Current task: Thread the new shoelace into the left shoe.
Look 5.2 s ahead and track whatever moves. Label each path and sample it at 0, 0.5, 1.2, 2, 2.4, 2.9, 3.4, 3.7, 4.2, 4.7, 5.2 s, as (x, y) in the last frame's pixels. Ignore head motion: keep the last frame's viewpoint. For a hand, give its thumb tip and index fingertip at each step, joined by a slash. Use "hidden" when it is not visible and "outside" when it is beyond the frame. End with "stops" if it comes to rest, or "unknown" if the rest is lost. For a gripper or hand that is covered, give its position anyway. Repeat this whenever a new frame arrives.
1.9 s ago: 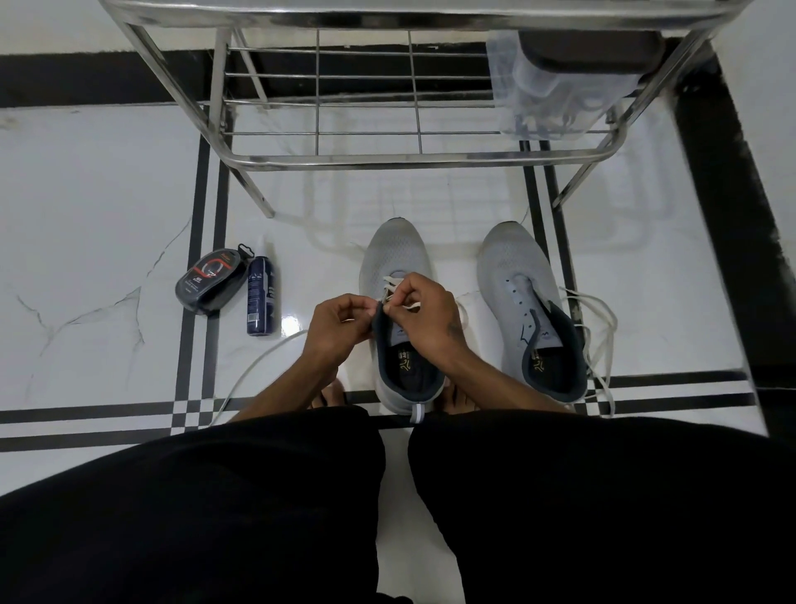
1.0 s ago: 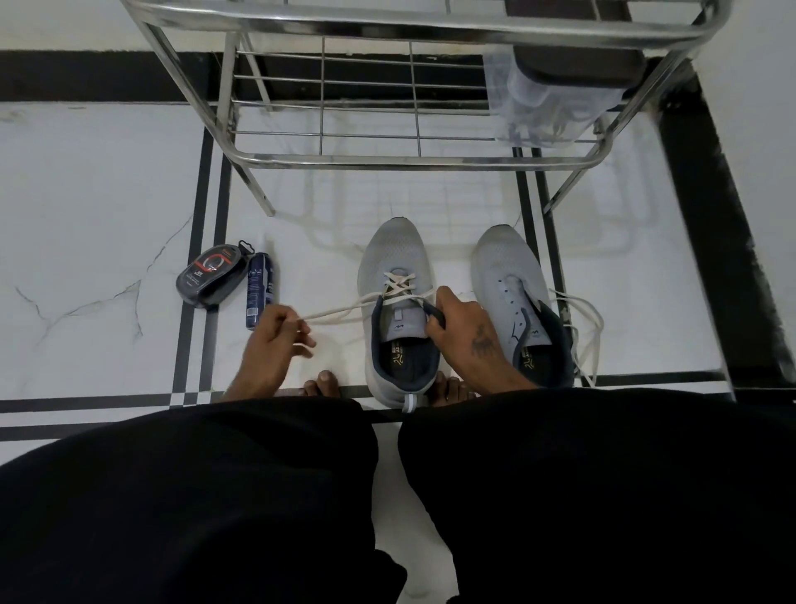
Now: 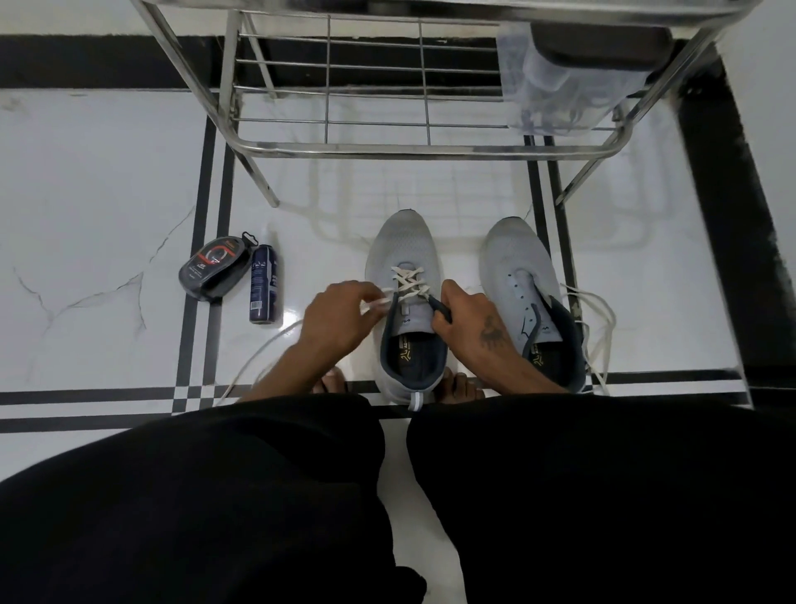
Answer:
grey sneaker: (407, 308) (394, 311) (398, 310) (398, 310) (397, 308) (400, 307) (399, 307) (399, 307) (397, 306) (397, 306) (389, 306)
white shoelace: (400, 289) (384, 291) (364, 272) (394, 281) (406, 280) (413, 288) (412, 282) (411, 282) (411, 280) (402, 287) (393, 283)
left hand: (383, 307)/(380, 298) (349, 301)/(350, 291) (361, 226)/(375, 218) (383, 286)/(383, 287) (403, 302)/(401, 294) (418, 298)/(418, 291) (414, 300)/(411, 297) (412, 300)/(408, 298) (414, 299)/(411, 299) (390, 305)/(376, 260) (374, 303)/(345, 273)
right hand: (438, 311)/(451, 313) (427, 310)/(440, 311) (355, 297)/(350, 304) (409, 307)/(423, 291) (435, 310)/(423, 304) (435, 316)/(428, 305) (434, 316)/(429, 306) (434, 317)/(428, 307) (436, 296)/(422, 300) (448, 312)/(440, 302) (421, 308)/(416, 291)

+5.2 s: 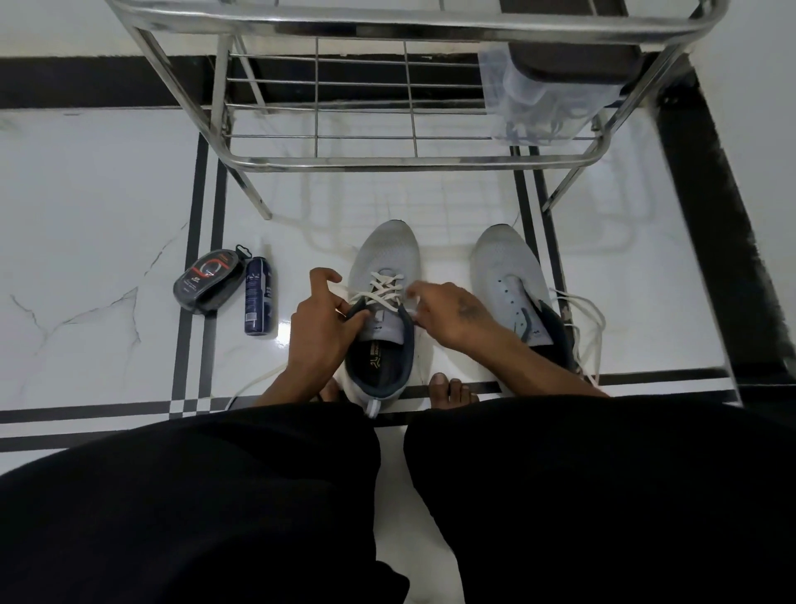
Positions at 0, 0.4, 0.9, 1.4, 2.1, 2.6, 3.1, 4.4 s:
white shoelace: (386, 291) (388, 296) (390, 297) (399, 303) (393, 301) (382, 304) (366, 293) (370, 300)
left hand: (368, 311)/(338, 282) (362, 310)/(334, 277) (366, 305)/(332, 278) (372, 309)/(342, 281) (388, 318)/(407, 339) (379, 310)/(371, 318) (354, 307)/(347, 305) (241, 318)/(245, 323)
right hand: (414, 315)/(408, 299) (460, 316)/(456, 296) (466, 332)/(464, 329) (439, 333)/(444, 342) (418, 274)/(408, 267) (371, 327)/(369, 309) (365, 310)/(367, 309) (417, 320)/(427, 313)

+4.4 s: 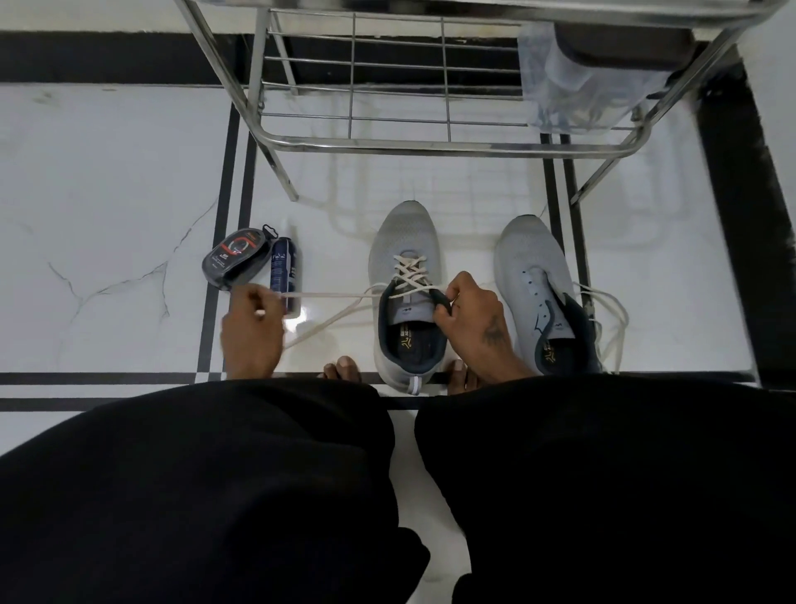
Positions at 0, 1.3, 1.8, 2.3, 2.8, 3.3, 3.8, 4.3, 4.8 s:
white shoelace: (393, 284) (392, 283) (381, 281) (408, 283) (409, 280) (391, 269) (391, 268) (394, 268) (397, 272)
left hand: (268, 295)/(272, 300) (345, 286)/(343, 285) (332, 255)/(337, 243) (409, 305)/(412, 291) (414, 293)/(416, 294) (416, 306)/(416, 284) (415, 302)/(412, 287) (407, 303)/(405, 293) (408, 307)/(416, 285)
right hand: (439, 306)/(449, 300) (427, 298)/(437, 294) (413, 294)/(403, 309) (399, 295)/(418, 287) (439, 303)/(433, 304) (433, 314)/(428, 310) (443, 322)/(426, 310) (437, 314)/(424, 309) (431, 318)/(424, 311)

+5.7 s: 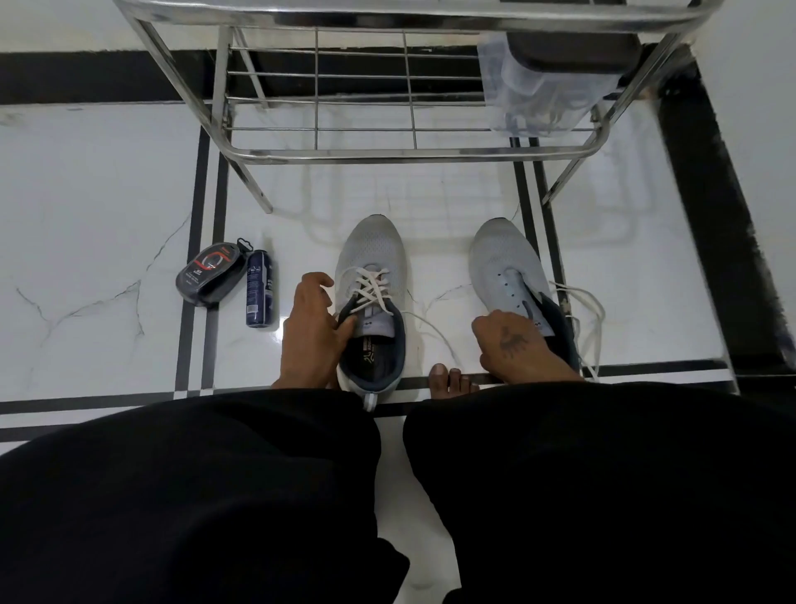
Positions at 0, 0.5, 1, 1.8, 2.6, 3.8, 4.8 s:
grey sneaker: (372, 309) (374, 311) (378, 313) (381, 329) (393, 313) (389, 292) (389, 292)
white shoelace: (376, 291) (378, 296) (384, 301) (382, 299) (389, 265) (388, 255) (386, 273)
left hand: (356, 319)/(333, 286) (353, 312)/(322, 291) (360, 319)/(330, 291) (309, 219)/(316, 217) (379, 210)/(359, 148) (386, 208)/(384, 204) (303, 270)/(293, 283)
right hand: (486, 344)/(484, 331) (442, 345)/(452, 347) (431, 332)/(425, 339) (434, 221)/(431, 226) (388, 208)/(412, 152) (378, 257)/(373, 253) (455, 264)/(472, 250)

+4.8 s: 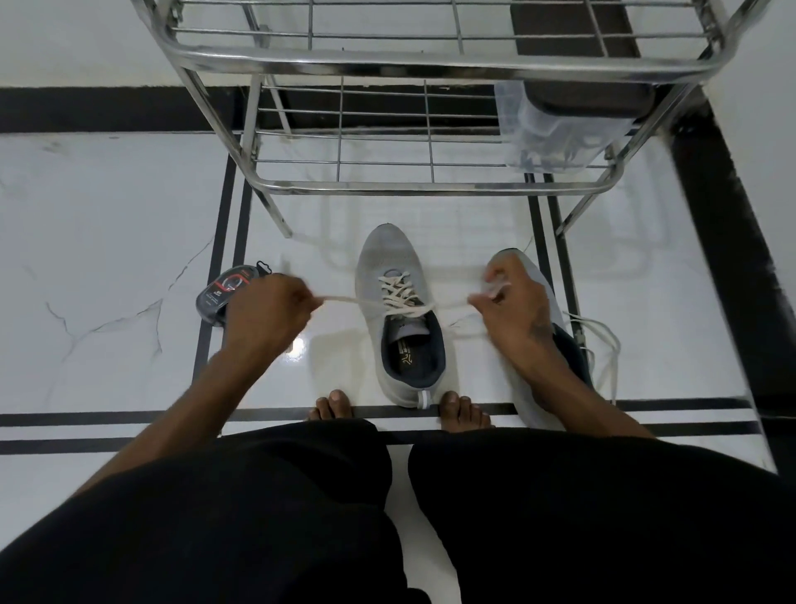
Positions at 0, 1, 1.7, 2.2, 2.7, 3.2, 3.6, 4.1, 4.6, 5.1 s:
grey sneaker: (403, 316) (403, 316) (403, 316) (403, 316) (403, 316) (403, 316) (403, 316) (403, 316) (341, 303) (336, 314)
white shoelace: (400, 300) (405, 312) (407, 303) (406, 306) (414, 313) (410, 315) (400, 311) (337, 309) stops
left hand: (320, 295)/(309, 307) (373, 299)/(387, 312) (411, 319)/(401, 290) (403, 315)/(384, 274) (406, 318)/(416, 291) (403, 313)/(413, 303) (367, 298)/(375, 297) (387, 331)/(361, 320) (323, 349)/(326, 323) (313, 338)/(305, 313)
right hand: (469, 294)/(486, 281) (430, 298)/(429, 315) (410, 301)/(406, 305) (420, 326)/(410, 323) (419, 313)/(422, 313) (418, 313)/(422, 315) (440, 328)/(445, 331) (431, 352)/(435, 315) (370, 354)/(362, 299) (393, 333)/(392, 309)

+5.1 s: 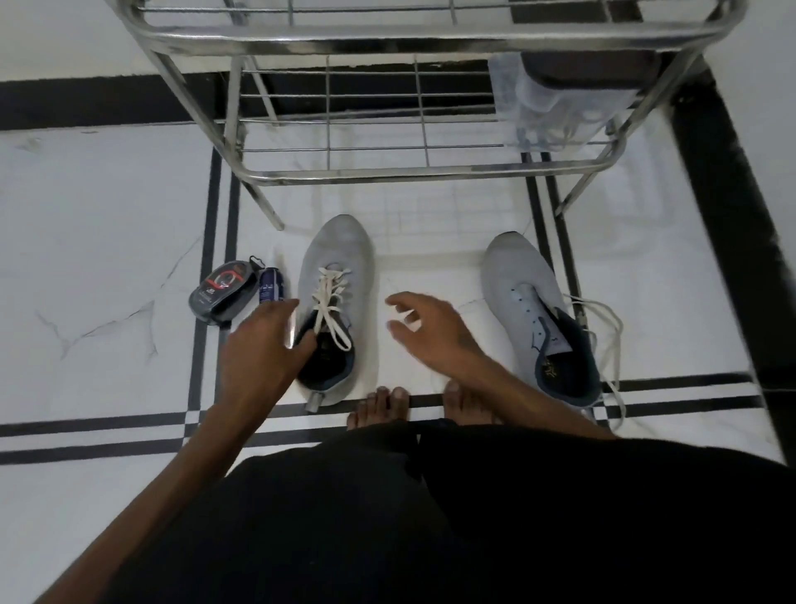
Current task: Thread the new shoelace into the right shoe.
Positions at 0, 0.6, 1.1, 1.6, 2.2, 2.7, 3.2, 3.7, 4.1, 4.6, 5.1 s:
grey sneaker: (539, 320) (484, 313) (452, 312) (471, 327) (458, 328) (459, 329) (461, 333) (455, 336) (460, 335) (465, 342) (471, 348)
white shoelace: (606, 349) (606, 349) (606, 349) (610, 347) (567, 326) (579, 341) (584, 335) (586, 338) (582, 325) (501, 293) (476, 288)
left hand: (311, 334)/(301, 308) (484, 345)/(467, 305) (425, 352)/(431, 306) (463, 298)/(467, 285) (455, 308)/(456, 297) (470, 306)/(471, 296) (472, 310)/(466, 301) (450, 314)/(450, 310) (441, 279)/(436, 280) (406, 274)/(402, 276) (327, 242)/(337, 243)
right hand: (393, 325)/(390, 300) (488, 313)/(494, 308) (468, 310)/(462, 311) (541, 323)/(553, 325) (538, 290)/(532, 289) (489, 301)/(490, 310) (486, 304)/(476, 310) (486, 305)/(477, 302) (463, 316)/(474, 302) (461, 317)/(467, 296) (461, 325)/(473, 296)

